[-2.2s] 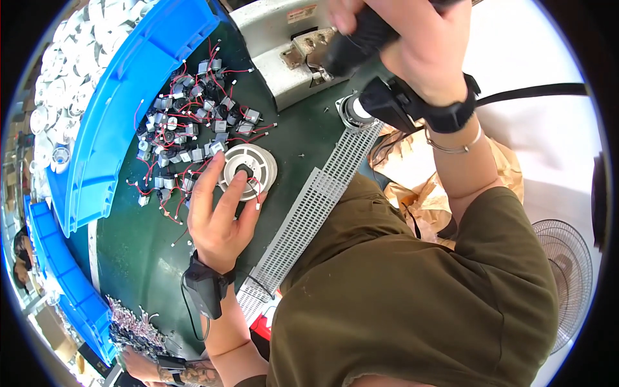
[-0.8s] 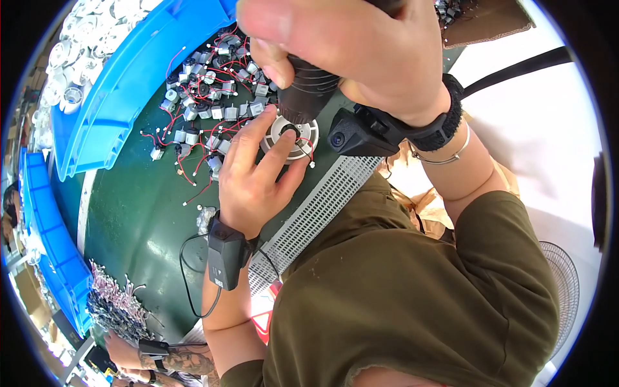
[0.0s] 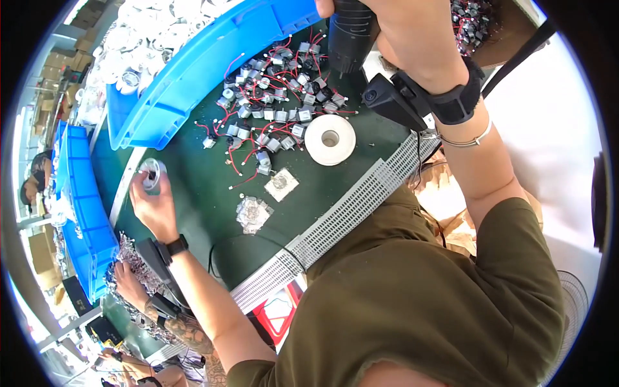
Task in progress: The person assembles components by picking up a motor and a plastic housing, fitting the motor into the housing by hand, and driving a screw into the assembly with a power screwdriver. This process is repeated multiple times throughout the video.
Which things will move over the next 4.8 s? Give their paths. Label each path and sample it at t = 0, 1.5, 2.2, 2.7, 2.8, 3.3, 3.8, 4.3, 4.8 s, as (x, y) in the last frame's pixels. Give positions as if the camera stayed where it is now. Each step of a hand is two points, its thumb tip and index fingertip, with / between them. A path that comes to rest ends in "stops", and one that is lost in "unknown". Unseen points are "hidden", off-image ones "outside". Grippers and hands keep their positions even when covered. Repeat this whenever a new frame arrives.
black power screwdriver: (351, 34) (154, 5) (154, 5) (154, 5) (154, 5) (154, 5) (154, 5) (388, 20) (430, 53)
round white housing with motor: (151, 175) hidden (162, 189) stops
round white plastic housing: hidden hidden (337, 119) (339, 134) (341, 133) (335, 135) (328, 138) (341, 129) (340, 131)
small motor with red wires: hidden (305, 80) (333, 83) (336, 128) (337, 122) (334, 135) (331, 139) (329, 138) (320, 144)
left hand: (166, 172)/(149, 166) (244, 14)/(229, 12) (341, 162)/(307, 106) (353, 155)/(318, 111) (353, 157)/(315, 108) (339, 159)/(324, 102) (344, 164)/(330, 120) (334, 161)/(327, 136) (327, 164)/(323, 139)
right hand: outside (310, 96)/(297, 78) (351, 96)/(338, 67) (348, 137)/(335, 118) (354, 128)/(341, 109) (353, 137)/(337, 131) outside unknown

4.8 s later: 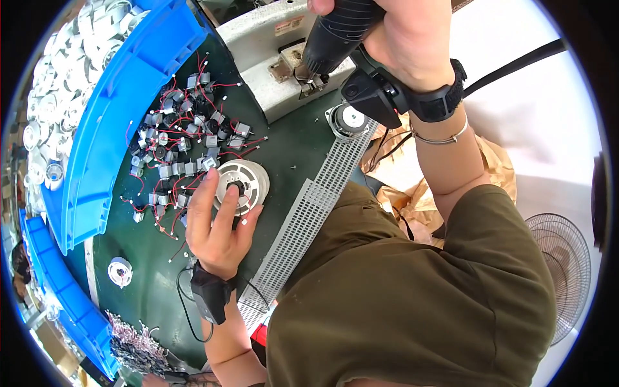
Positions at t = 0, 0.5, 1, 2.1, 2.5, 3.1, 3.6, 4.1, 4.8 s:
black power screwdriver: (340, 34) (364, 52) (260, 91) (235, 126) (227, 152) (208, 74) (92, 61) stops
round white plastic housing: (239, 187) (236, 186) (241, 184) (240, 186) (239, 186) (108, 265) stops
small motor with red wires: (236, 189) (237, 186) (247, 176) (248, 174) (248, 174) hidden hidden hidden hidden
small motor with red wires: hidden hidden hidden hidden hidden hidden hidden (167, 167) (238, 145)
left hand: (252, 204)/(235, 186) (255, 201)/(236, 184) (264, 196)/(244, 178) (266, 194)/(245, 178) (265, 191)/(243, 178) (114, 243)/(95, 242) (142, 178)/(155, 187) (102, 91)/(94, 83) (263, 196)/(225, 164)
right hand: outside outside (133, 144)/(117, 62) (100, 214)/(82, 145) (101, 230)/(79, 166) (76, 83)/(102, 49) (163, 189)/(126, 150) (185, 176)/(159, 166) (256, 152)/(232, 126)

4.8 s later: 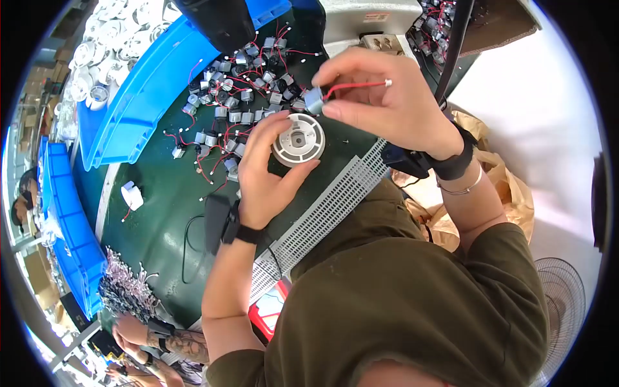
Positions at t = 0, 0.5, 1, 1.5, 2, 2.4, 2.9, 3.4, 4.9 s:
black power screwdriver: (219, 21) (219, 21) (219, 21) (219, 21) outside (427, 42) (422, 45) (396, 70) (349, 101)
small motor with red wires: (314, 100) (301, 135) (303, 137) (303, 139) (308, 136) (295, 142) (294, 143) (299, 139) (307, 137)
left hand: (315, 159)/(290, 118) (318, 165)/(282, 113) (319, 161)/(290, 115) (318, 172)/(277, 133) (314, 159)/(307, 135) (301, 163)/(297, 137) (300, 163)/(296, 139) (307, 160)/(301, 137) (319, 158)/(308, 138)
right hand: (331, 108)/(316, 80) (312, 139)/(298, 125) (312, 142)/(309, 122) (284, 78)/(278, 40) unknown

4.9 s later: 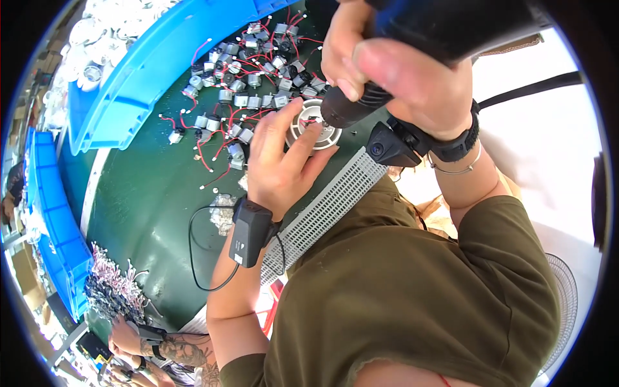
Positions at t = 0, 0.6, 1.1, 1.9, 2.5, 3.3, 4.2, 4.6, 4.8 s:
black power screwdriver: (372, 85) (339, 15) outside outside outside outside (421, 7) (446, 41) (440, 40)
round white plastic housing: (313, 125) (120, 188) stops
round white plastic housing: hidden hidden hidden (85, 51) (300, 145) (312, 131) (316, 122) (309, 127) (306, 129)
small motor with red wires: hidden hidden hidden (291, 64) (326, 98) (307, 125) (311, 126) (300, 132) (298, 133)
left hand: (322, 148)/(314, 125) (127, 149)/(108, 147) (231, 72)/(230, 68) (93, 59)/(97, 49) (316, 156)/(276, 94) (331, 147)/(308, 92) (315, 149)/(305, 126) (311, 155)/(303, 127) (311, 155)/(301, 128)
right hand: (339, 32)/outside outside (252, 104)/(238, 67) (302, 82)/(289, 52) (339, 111)/(327, 81) (322, 131)/(313, 121) unknown

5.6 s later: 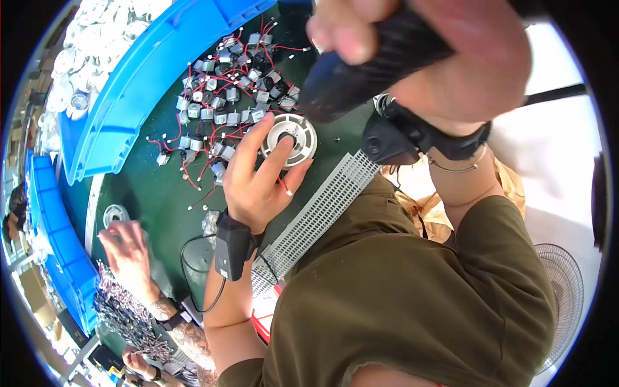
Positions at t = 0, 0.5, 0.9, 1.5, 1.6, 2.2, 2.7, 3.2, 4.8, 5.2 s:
black power screwdriver: (372, 70) (330, 76) (318, 81) (297, 75) (318, 31) (189, 15) (189, 15) (189, 15) hidden (433, 32)
round white plastic housing: (288, 139) (292, 138) (291, 140) (287, 140) (216, 145) (116, 219) stops
round white plastic housing: hidden hidden hidden hidden hidden hidden hidden (79, 77) (290, 139) (281, 144)
small motor with red wires: hidden hidden hidden hidden hidden hidden (217, 104) (258, 72) (289, 141) (280, 146)
left hand: (301, 161)/(287, 140) (306, 161)/(291, 141) (306, 160)/(291, 140) (300, 161)/(280, 141) (232, 157)/(203, 146) (163, 129)/(163, 132) (67, 83)/(71, 81) (88, 76)/(78, 61) (299, 165)/(288, 142) (290, 166)/(282, 143)
right hand: outside (272, 37)/outside (267, 52)/outside (224, 35)/outside unknown

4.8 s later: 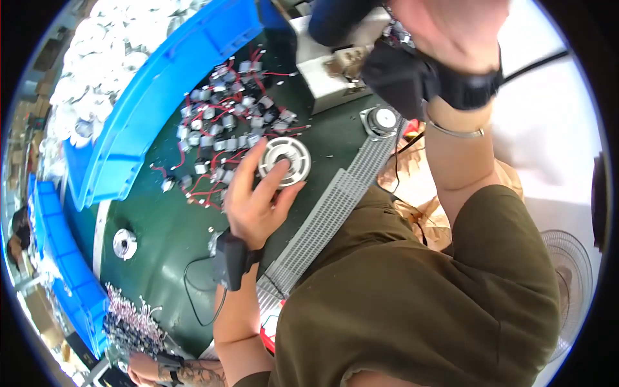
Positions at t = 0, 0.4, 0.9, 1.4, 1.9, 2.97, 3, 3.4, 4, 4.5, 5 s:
black power screwdriver: hidden (401, 46) (398, 50) (395, 53) (388, 54) (325, 100) (324, 99) (318, 98) (322, 105) (322, 106) (323, 110)
small silver screw: hidden hidden hidden hidden hidden (275, 162) (275, 161) (270, 167) (275, 170) (271, 170) (267, 175)
left hand: (295, 183)/(283, 164) (286, 185)/(277, 164) (288, 187)/(276, 166) (288, 187)/(277, 164) (287, 187)/(277, 165) (278, 202)/(241, 162) (276, 194)/(242, 159) (280, 167)/(272, 156) (285, 168)/(279, 160) (283, 166)/(275, 163) (277, 163)/(273, 164)

